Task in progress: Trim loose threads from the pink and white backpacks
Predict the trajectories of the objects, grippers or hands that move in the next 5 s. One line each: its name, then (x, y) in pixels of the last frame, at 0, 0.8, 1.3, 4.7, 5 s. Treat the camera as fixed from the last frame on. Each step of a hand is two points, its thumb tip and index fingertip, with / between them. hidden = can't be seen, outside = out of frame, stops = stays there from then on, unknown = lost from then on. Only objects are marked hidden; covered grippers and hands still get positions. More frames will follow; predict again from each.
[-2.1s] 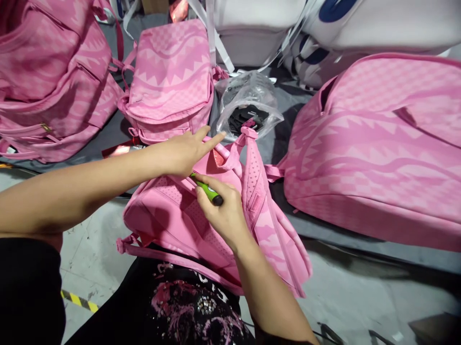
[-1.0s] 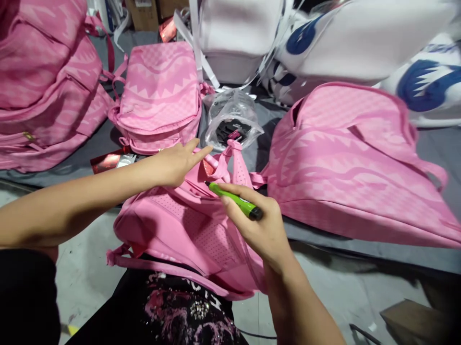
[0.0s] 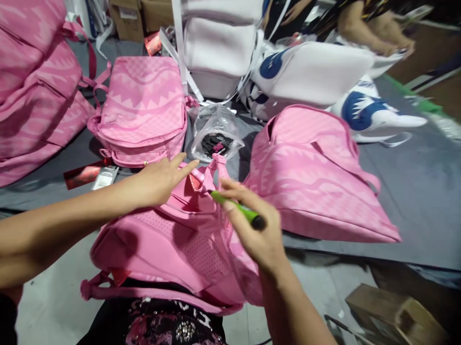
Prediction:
green and black pen-shaped thread trimmer: (238, 209) (234, 143) (232, 232) (348, 279) (335, 269)
pink patterned backpack: (180, 244) (185, 237) (188, 256) (364, 175) (370, 160)
left hand: (166, 181)/(197, 161) (164, 179)/(195, 162) (200, 207)/(208, 197) (354, 238)/(366, 232) (183, 148)/(174, 130)
right hand: (224, 198)/(215, 192) (228, 145)/(228, 141) (217, 215)/(210, 212) (328, 266)/(318, 246) (309, 255)/(297, 242)

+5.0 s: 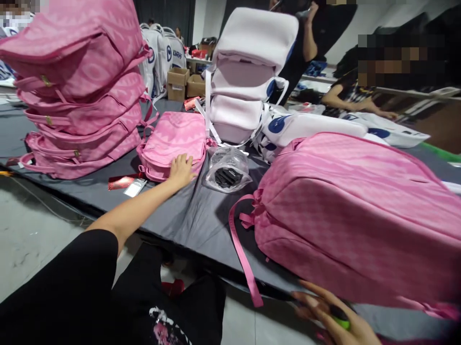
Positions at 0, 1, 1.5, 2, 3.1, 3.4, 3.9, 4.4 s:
green and black pen-shaped thread trimmer: (337, 316) (222, 243) (210, 248) (210, 255) (227, 229) (222, 231) (226, 239) (222, 239)
pink patterned backpack: (173, 144) (125, 244) (159, 226) (159, 237) (151, 217) (158, 213) (164, 224) (161, 210)
right hand: (306, 292)/(299, 281) (211, 241)/(209, 226) (206, 246)/(212, 244) (208, 248)/(221, 235) (239, 229)/(221, 210) (212, 219)/(213, 217) (215, 224)/(217, 224) (210, 224)/(209, 226)

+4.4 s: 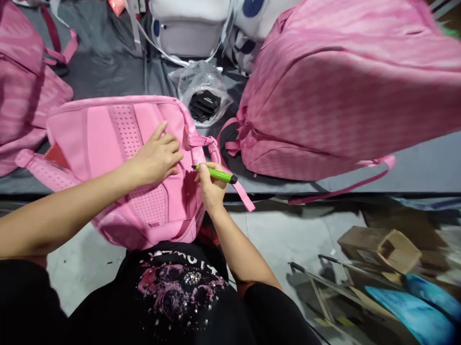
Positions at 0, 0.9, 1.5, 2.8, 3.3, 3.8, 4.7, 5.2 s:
green and black pen-shaped thread trimmer: (216, 173) (207, 173) (213, 173) (201, 166) (208, 164) (208, 238) (210, 212) (217, 194)
pink patterned backpack: (133, 168) (133, 163) (131, 163) (136, 191) (144, 185) (146, 249) (195, 215) (196, 211)
left hand: (180, 167)/(175, 161) (177, 166)/(176, 172) (177, 165)/(176, 172) (179, 167)/(178, 171) (171, 163)/(169, 159) (151, 192)/(135, 199) (187, 172)/(207, 134) (192, 167)/(211, 138)
right hand: (201, 163)/(199, 167) (191, 165)/(192, 170) (194, 164)/(195, 171) (188, 162)/(187, 171) (193, 163)/(190, 169) (183, 208)/(159, 203) (198, 206)/(192, 195) (205, 192)/(206, 180)

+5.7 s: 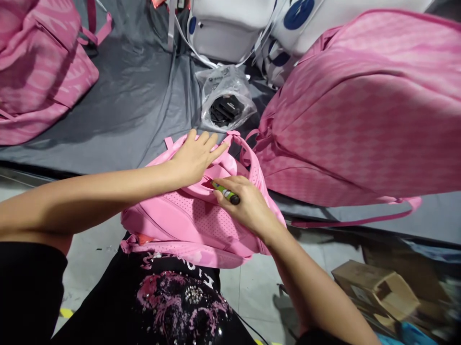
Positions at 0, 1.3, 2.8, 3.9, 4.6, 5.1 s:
green and black pen-shaped thread trimmer: (226, 194) (226, 191) (223, 189) (223, 189) (209, 185) (208, 186)
pink patterned backpack: (198, 211) (199, 202) (197, 202) (199, 203) (209, 210) (213, 213)
left hand: (206, 167)/(227, 143) (215, 174)/(240, 152) (212, 171)/(232, 147) (208, 166)/(229, 146) (188, 175)/(221, 138) (183, 167)/(218, 142)
right hand: (216, 191)/(210, 185) (217, 191)/(210, 186) (213, 185)/(212, 183) (213, 183)/(210, 182) (200, 182)/(198, 178) (199, 183)/(196, 179)

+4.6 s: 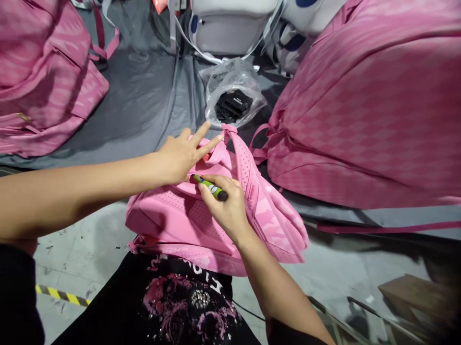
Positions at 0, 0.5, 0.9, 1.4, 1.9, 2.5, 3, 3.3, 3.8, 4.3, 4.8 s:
green and black pen-shaped thread trimmer: (210, 187) (209, 188) (206, 191) (203, 187) (200, 184) (203, 185) (202, 182) (199, 181) (203, 183) (202, 183) (193, 188)
left hand: (190, 176)/(222, 136) (184, 169)/(219, 140) (175, 168)/(214, 136) (172, 165)/(203, 131) (175, 166)/(205, 131) (178, 166)/(205, 132) (176, 165)/(204, 133) (176, 163)/(206, 130) (177, 163)/(205, 131) (176, 161)/(204, 132) (177, 161)/(201, 126)
right hand: (200, 183)/(198, 179) (199, 185)/(196, 181) (196, 189)/(194, 183) (193, 186)/(192, 179) (191, 181)/(190, 177) (190, 178)/(191, 177) (190, 179)/(190, 173) (191, 177)/(190, 173) (194, 181)/(190, 172) (194, 181)/(186, 171) (186, 185)/(177, 183)

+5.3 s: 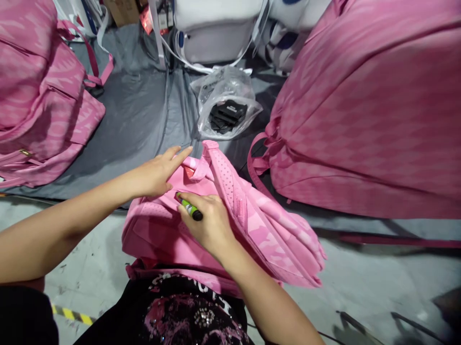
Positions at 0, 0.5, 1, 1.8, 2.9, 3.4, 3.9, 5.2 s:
green and black pen-shaped thread trimmer: (189, 207) (231, 127) (254, 123) (214, 165) (220, 213) (267, 160) (240, 129) (195, 198)
pink patterned backpack: (216, 228) (205, 231) (207, 207) (200, 232) (198, 237) (198, 237) (198, 237) (199, 232)
small black card: hidden hidden hidden (179, 155) (165, 196) (168, 179) (160, 178) (186, 200)
small black card: hidden hidden hidden (194, 156) (191, 188) (229, 148) (221, 120) (201, 123)
left hand: (168, 183)/(190, 149) (164, 180)/(190, 152) (161, 181)/(189, 155) (181, 158)/(184, 147) (165, 190)/(160, 177) (160, 181)/(154, 182) (144, 178)/(147, 184) (161, 207)/(150, 180)
right hand: (182, 205)/(178, 197) (231, 132)/(228, 126) (229, 115)/(230, 115) (198, 166)/(196, 170) (174, 212)/(199, 220) (222, 151)/(236, 171) (219, 113)/(223, 114) (190, 201)/(185, 199)

